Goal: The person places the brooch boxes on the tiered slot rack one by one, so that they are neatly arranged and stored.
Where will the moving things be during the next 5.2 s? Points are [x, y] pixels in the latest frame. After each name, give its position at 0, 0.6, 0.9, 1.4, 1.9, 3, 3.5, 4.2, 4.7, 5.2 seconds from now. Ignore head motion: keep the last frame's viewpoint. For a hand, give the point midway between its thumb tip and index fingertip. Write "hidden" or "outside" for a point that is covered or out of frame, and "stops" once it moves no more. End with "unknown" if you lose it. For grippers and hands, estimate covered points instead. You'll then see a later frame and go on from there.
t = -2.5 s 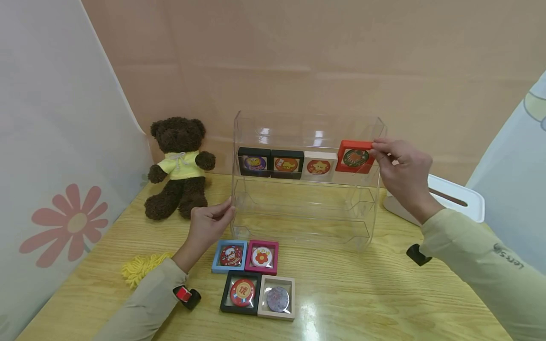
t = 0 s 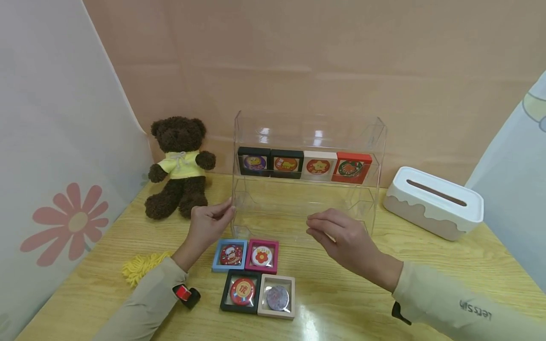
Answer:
beige box with purple brooch: [276, 296] [276, 296] [276, 296] [276, 295] [284, 299] [311, 273] [316, 248] [310, 217] [297, 199] [278, 189]
right hand: [311, 231] [293, 274] [290, 286] [290, 300] [298, 306] [324, 264] [331, 242] [329, 212] [314, 195] [294, 185]

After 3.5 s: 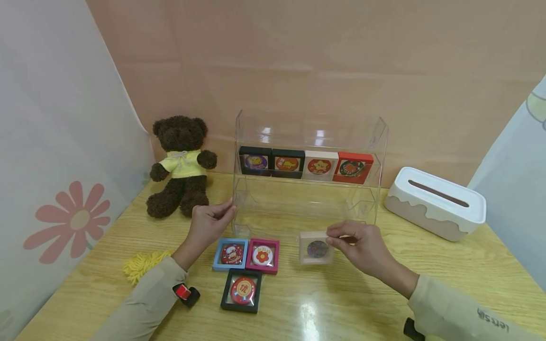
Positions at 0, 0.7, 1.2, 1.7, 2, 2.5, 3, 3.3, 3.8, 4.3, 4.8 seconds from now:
beige box with purple brooch: [317, 248] [311, 217] [298, 198] [279, 189] [272, 183] [261, 189] [255, 194] stops
right hand: [332, 242] [330, 212] [315, 195] [295, 185] [288, 179] [274, 186] [268, 190] [266, 191] [265, 190] [277, 203] [277, 242]

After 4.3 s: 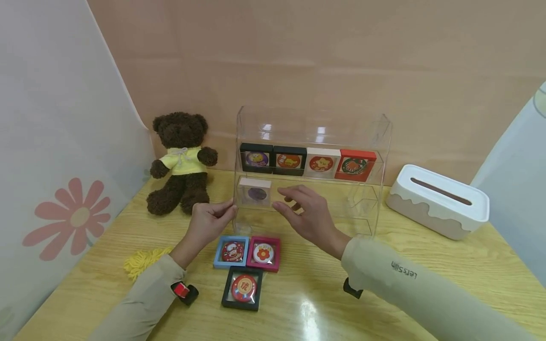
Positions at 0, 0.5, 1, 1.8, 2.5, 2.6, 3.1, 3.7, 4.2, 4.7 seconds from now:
right hand: [278, 201] [278, 240] [277, 259] [278, 256] [276, 258] [277, 260] [277, 263] [277, 262] [281, 255] [283, 247]

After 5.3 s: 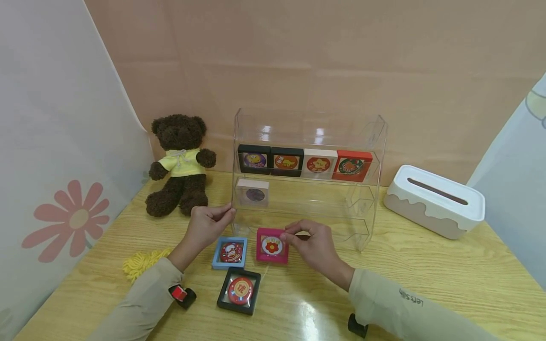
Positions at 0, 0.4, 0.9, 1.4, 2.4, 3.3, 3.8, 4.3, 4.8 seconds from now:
magenta brooch box: [272, 245] [275, 234] [285, 204] [294, 187] [285, 192] stops
right hand: [287, 239] [292, 227] [303, 196] [314, 180] [300, 185] [298, 188] [301, 187] [275, 220] [254, 265]

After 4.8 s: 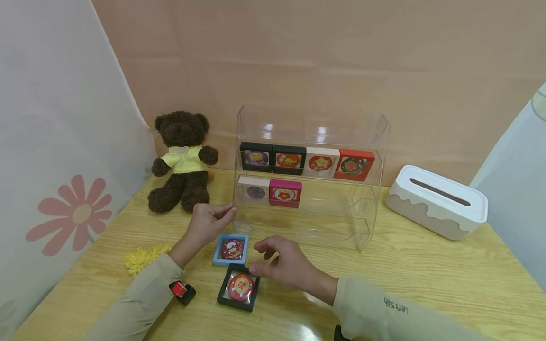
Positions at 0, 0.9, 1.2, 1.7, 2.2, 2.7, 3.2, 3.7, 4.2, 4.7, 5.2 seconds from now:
black box with red brooch: [240, 287] [240, 287] [240, 287] [247, 292] [250, 292] [260, 291] [273, 278] [283, 266] [291, 248] [303, 225] [316, 204]
right hand: [254, 262] [250, 289] [252, 293] [259, 297] [265, 287] [273, 281] [286, 269] [298, 257] [308, 241] [323, 221] [340, 202]

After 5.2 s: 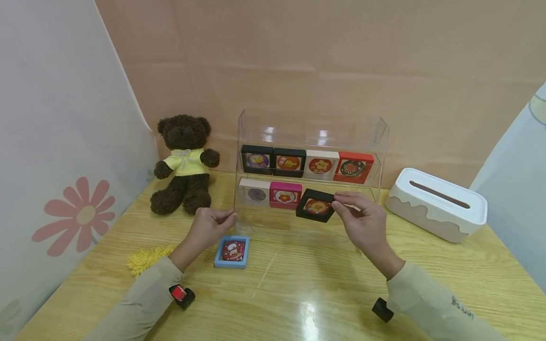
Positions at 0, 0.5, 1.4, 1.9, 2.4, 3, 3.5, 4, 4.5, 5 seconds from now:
black box with red brooch: [316, 206] [325, 190] [317, 196] stops
right hand: [339, 203] [348, 188] [337, 190] [334, 192] [336, 192] [294, 225] [256, 253] [246, 253] stops

